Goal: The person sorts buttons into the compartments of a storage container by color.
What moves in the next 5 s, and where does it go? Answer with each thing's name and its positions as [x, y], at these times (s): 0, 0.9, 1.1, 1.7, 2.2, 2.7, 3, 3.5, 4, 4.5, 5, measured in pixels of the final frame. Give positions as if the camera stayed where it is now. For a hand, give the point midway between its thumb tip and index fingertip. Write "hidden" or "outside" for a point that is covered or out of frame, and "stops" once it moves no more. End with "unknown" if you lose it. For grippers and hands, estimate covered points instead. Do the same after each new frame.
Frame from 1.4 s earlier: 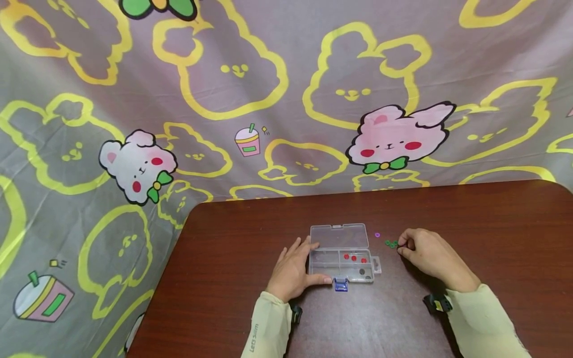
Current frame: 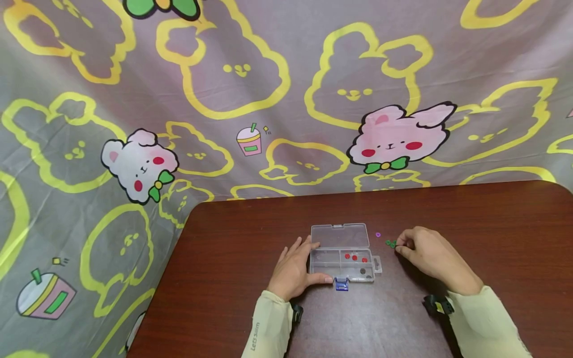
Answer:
black button: [397, 246] hidden hidden hidden hidden hidden hidden hidden hidden [354, 273] [354, 274]
right hand: [399, 250] [389, 251] [388, 252] [376, 258] [369, 263] [363, 265] [361, 267] [358, 271] stops

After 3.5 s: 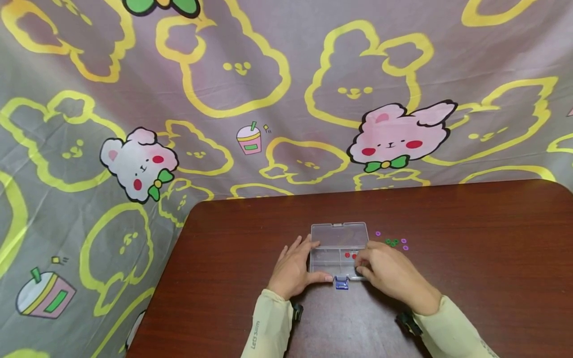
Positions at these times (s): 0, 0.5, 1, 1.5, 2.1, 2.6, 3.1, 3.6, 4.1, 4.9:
right hand: [358, 270] [355, 272] [355, 273] [354, 272] [359, 265] [369, 258] [379, 254] [389, 252] [398, 251] [404, 251]

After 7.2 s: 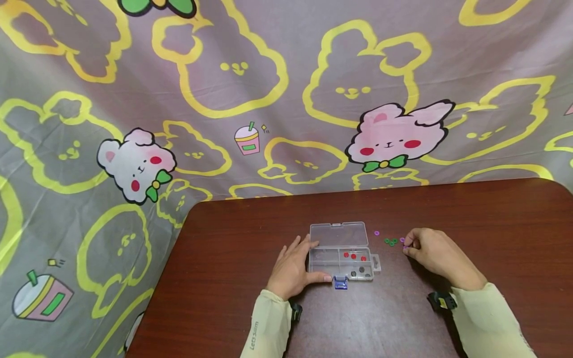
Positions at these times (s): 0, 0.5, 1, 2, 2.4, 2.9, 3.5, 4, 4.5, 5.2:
right hand: [406, 251] [407, 251] [407, 251] [402, 251] [398, 250] [395, 251] [382, 252] [367, 255] [354, 255] [341, 257]

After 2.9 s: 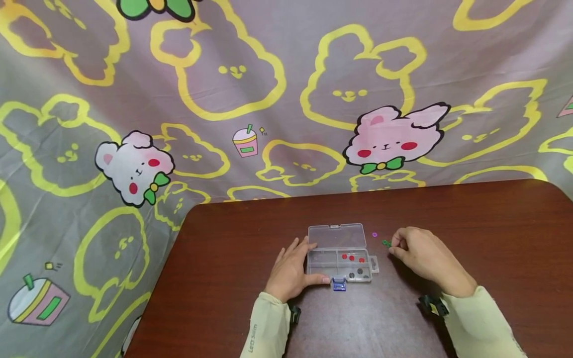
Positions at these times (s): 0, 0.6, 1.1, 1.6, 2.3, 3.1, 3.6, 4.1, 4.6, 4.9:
right hand: [393, 252] [380, 253] [365, 256] [352, 256] [339, 258] [332, 259] [332, 259] [336, 256] [349, 250] [358, 248]

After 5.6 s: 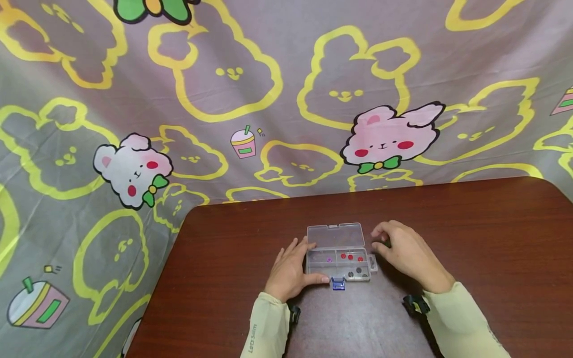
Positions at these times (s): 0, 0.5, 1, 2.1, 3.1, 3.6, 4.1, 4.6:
right hand: [374, 244] [387, 243] [394, 242] [397, 241] stops

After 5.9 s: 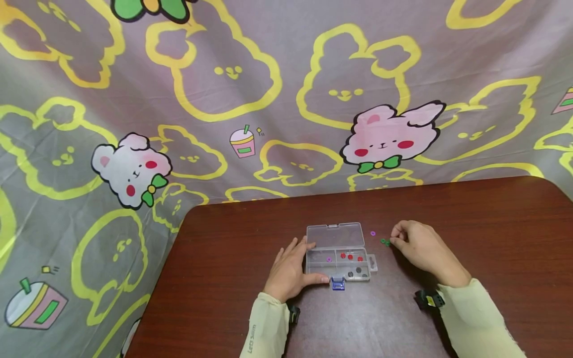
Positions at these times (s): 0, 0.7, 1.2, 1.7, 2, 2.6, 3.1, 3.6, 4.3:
right hand: [393, 241] [381, 240] [373, 241] [362, 245] [357, 248] [346, 250] [338, 255] [332, 259] [325, 260]

